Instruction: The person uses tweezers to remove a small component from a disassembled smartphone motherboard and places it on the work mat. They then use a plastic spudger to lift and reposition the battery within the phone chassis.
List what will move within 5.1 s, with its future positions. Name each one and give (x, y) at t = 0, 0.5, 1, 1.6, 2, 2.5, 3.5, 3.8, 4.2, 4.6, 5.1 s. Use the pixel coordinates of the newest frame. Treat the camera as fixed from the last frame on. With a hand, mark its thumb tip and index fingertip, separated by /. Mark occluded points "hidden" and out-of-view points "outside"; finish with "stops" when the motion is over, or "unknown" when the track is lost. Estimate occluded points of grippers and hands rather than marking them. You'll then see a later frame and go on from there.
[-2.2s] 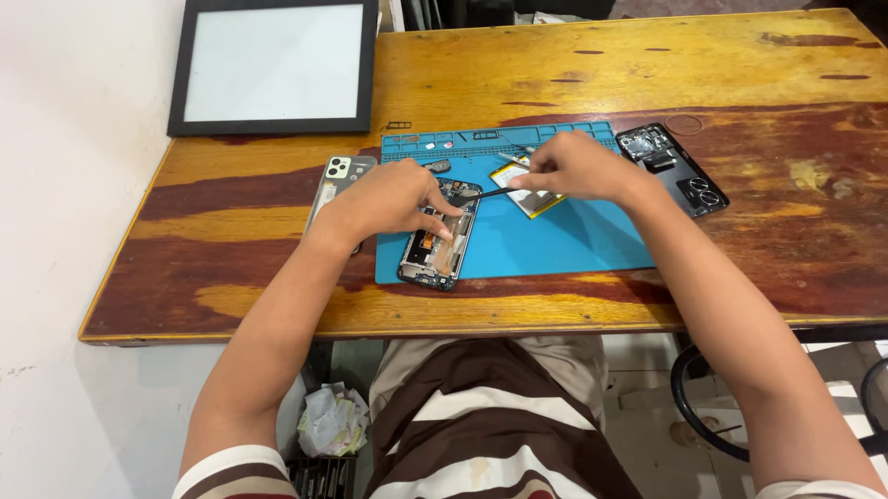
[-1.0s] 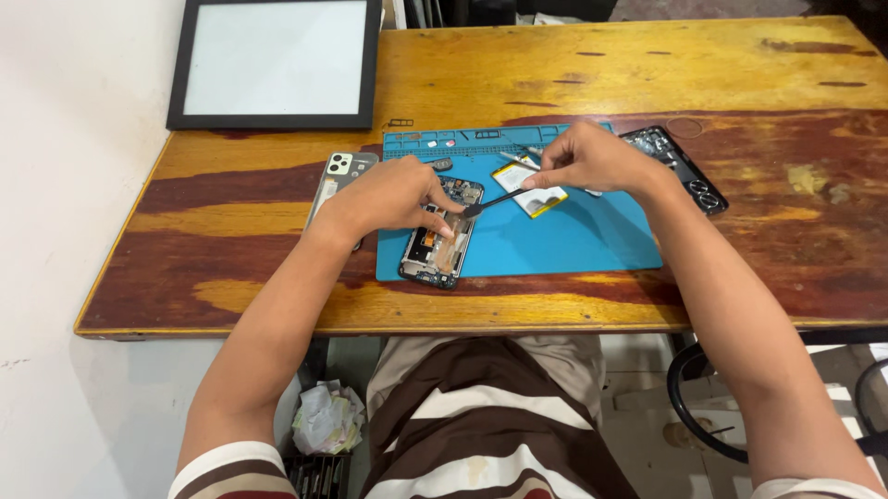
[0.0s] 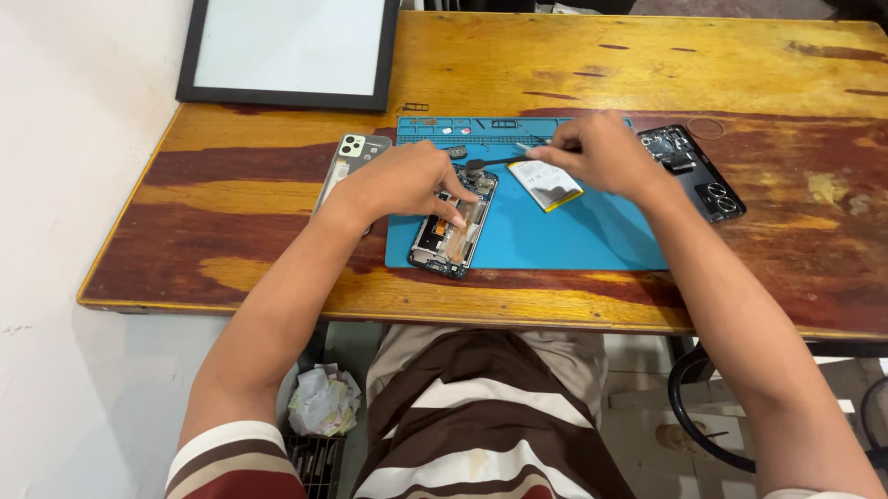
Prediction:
black long-handled cleaning brush: (516, 159) (493, 174) (492, 172) (507, 161) (522, 166) (547, 137) (533, 177) (488, 186) (531, 179) (488, 186) (502, 181)
opened smartphone chassis with exposed motherboard: (454, 223) (454, 223) (454, 223) (454, 223) (454, 223) (456, 220) (472, 217) stops
left hand: (457, 229)/(475, 200) (457, 229)/(474, 200) (457, 229)/(475, 200) (456, 228)/(475, 200) (456, 227)/(474, 199) (480, 239)/(454, 161) (459, 246)/(458, 188) (457, 246)/(455, 190) (456, 245)/(453, 188) (457, 245)/(455, 188) (438, 232)/(443, 179)
right hand: (528, 160)/(555, 163) (504, 173)/(531, 181) (500, 167)/(531, 178) (522, 160)/(548, 168) (535, 162)/(560, 168) (561, 134)/(586, 145) (545, 172)/(579, 174) (498, 188)/(532, 188) (540, 178)/(576, 178) (500, 189)/(541, 181) (533, 180)/(539, 172)

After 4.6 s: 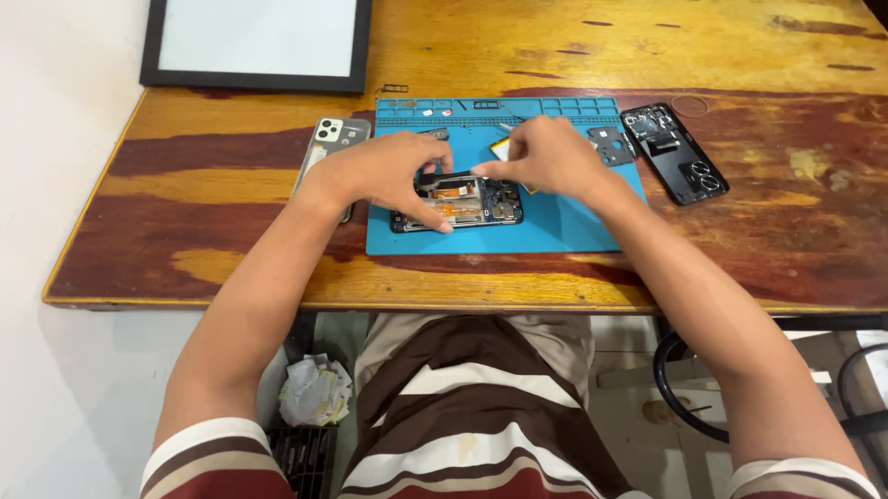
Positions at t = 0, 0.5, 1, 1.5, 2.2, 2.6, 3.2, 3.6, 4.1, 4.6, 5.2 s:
black long-handled cleaning brush: (472, 173) (486, 168) (465, 169) (478, 171) (536, 155) (518, 152) (462, 164) (464, 162) (459, 173) (532, 163) (500, 170)
left hand: (440, 234)/(437, 176) (421, 222)/(425, 166) (403, 214)/(404, 166) (414, 186)/(407, 160) (418, 228)/(413, 178) (415, 229)/(417, 172) (414, 228)/(413, 161) (413, 229)/(409, 151) (413, 229)/(408, 156) (414, 229)/(407, 170) (414, 230)/(407, 169)
right hand: (484, 176)/(525, 168) (517, 167)/(523, 159) (498, 173)/(520, 170) (505, 177)/(519, 169) (565, 149)/(561, 134) (538, 146)/(540, 129) (485, 161)/(494, 154) (487, 150)/(512, 171) (481, 177)/(503, 186) (560, 169)/(569, 169) (527, 173)/(539, 178)

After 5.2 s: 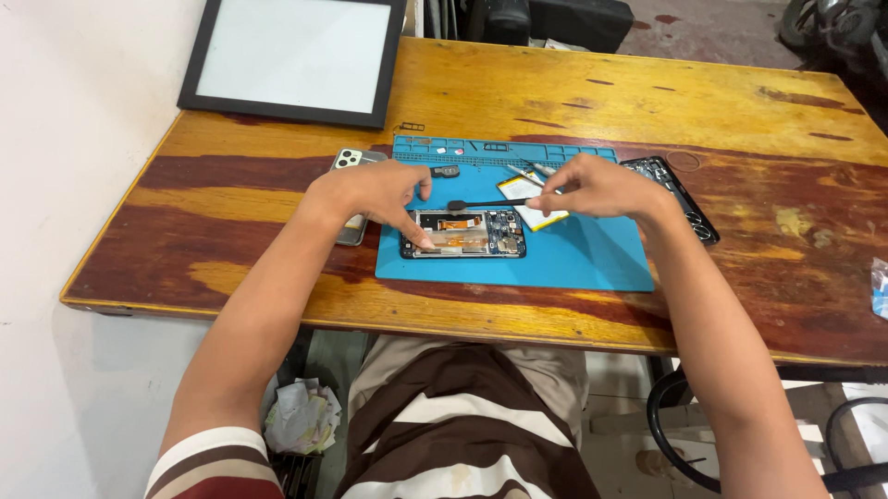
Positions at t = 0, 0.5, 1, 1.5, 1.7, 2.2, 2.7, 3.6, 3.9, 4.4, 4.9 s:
black long-handled cleaning brush: (506, 202) (476, 205) (474, 207) (473, 210) (506, 199) (491, 208) (475, 205) (503, 195) (487, 200) (480, 207) (484, 209)
right hand: (532, 206)/(542, 212) (504, 210)/(523, 214) (503, 209)/(517, 212) (501, 214)/(526, 223) (529, 202)/(550, 211) (520, 210)/(538, 217) (502, 210)/(518, 210) (522, 198)/(545, 193) (510, 201)/(534, 210) (507, 196)/(535, 216) (510, 205)/(537, 217)

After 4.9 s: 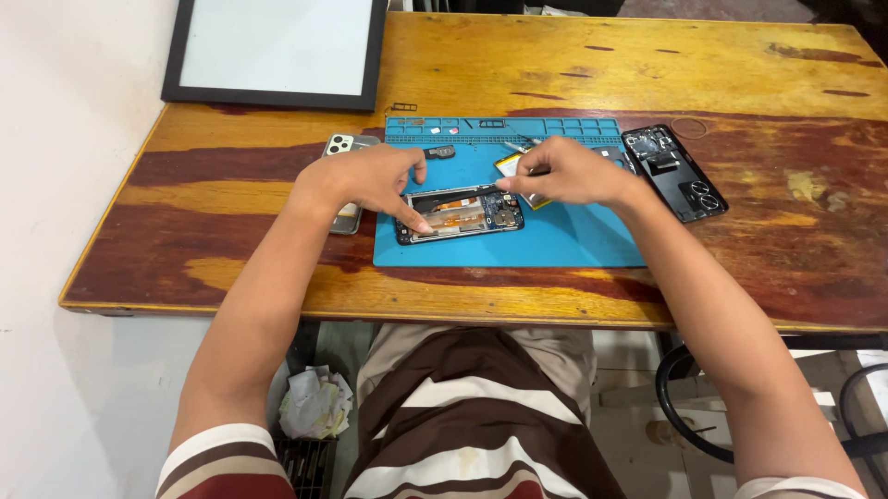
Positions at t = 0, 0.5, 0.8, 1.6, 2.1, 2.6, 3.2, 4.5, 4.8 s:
black long-handled cleaning brush: (480, 191) (483, 195) (502, 177) (479, 185) (456, 204) (454, 201) (454, 208) (501, 199) (464, 208)
left hand: (422, 238)/(414, 182) (421, 238)/(414, 181) (422, 237)/(414, 180) (423, 234)/(414, 176) (394, 246)/(416, 177) (421, 133)/(406, 141) (446, 153)/(422, 175) (445, 212)/(429, 185) (443, 212)/(429, 183)
right hand: (507, 187)/(535, 198) (509, 189)/(532, 198) (527, 174)/(547, 186) (507, 182)/(542, 198) (485, 193)/(525, 203) (478, 193)/(518, 202) (480, 206)/(516, 213) (519, 192)/(544, 192) (493, 201)/(532, 202)

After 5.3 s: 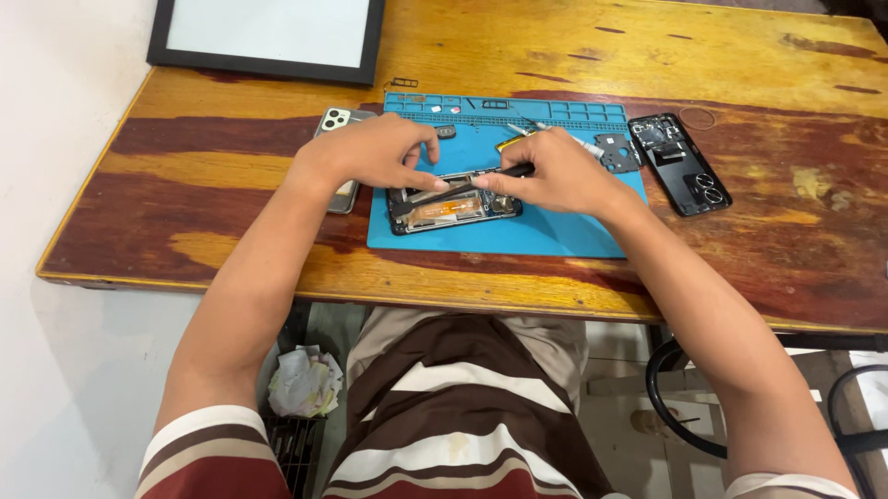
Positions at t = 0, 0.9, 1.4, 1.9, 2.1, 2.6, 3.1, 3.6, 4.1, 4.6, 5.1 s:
black long-handled cleaning brush: (458, 190) (488, 185) (510, 174) (502, 177) (499, 179) (519, 181) (558, 187) (544, 182) (544, 181) (541, 182) (530, 190)
left hand: (441, 192)/(427, 162) (451, 175)/(428, 164) (447, 192)/(436, 170) (446, 193)/(434, 172) (447, 193)/(435, 172) (447, 192)/(435, 173) (462, 205)/(453, 184) (470, 227)/(466, 214) (451, 224)/(447, 209) (445, 223)/(435, 215) (447, 214)/(436, 210)
right hand: (484, 189)/(526, 188) (516, 182)/(549, 186) (535, 162)/(566, 172) (540, 149)/(554, 161) (533, 153)/(548, 164) (549, 152)/(573, 157) (586, 141)/(618, 149) (581, 139)/(614, 144) (580, 137)/(615, 143) (580, 139)/(612, 147) (559, 146)/(590, 156)

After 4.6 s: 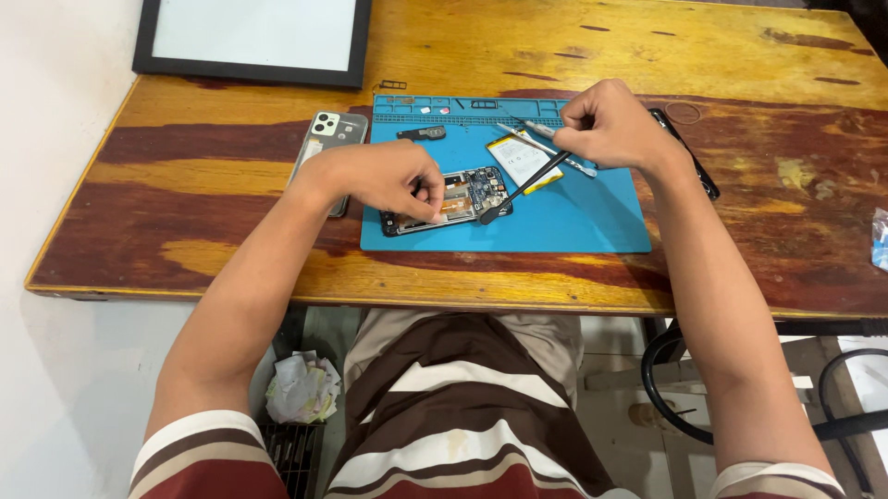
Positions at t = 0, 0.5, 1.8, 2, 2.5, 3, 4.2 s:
black long-handled cleaning brush: (530, 182) (519, 190) (496, 186) (461, 201) (474, 197) (525, 180) (514, 183)
left hand: (436, 223)/(426, 216) (438, 215)/(426, 212) (438, 205)/(425, 200) (436, 206)/(423, 202) (438, 210)/(436, 204) (460, 219)/(455, 211) (465, 193)/(451, 195)
right hand: (567, 138)/(599, 145) (547, 145)/(578, 155) (502, 169)/(539, 178) (481, 186)/(528, 190) (502, 176)/(546, 183) (542, 153)/(588, 162) (528, 166)/(571, 175)

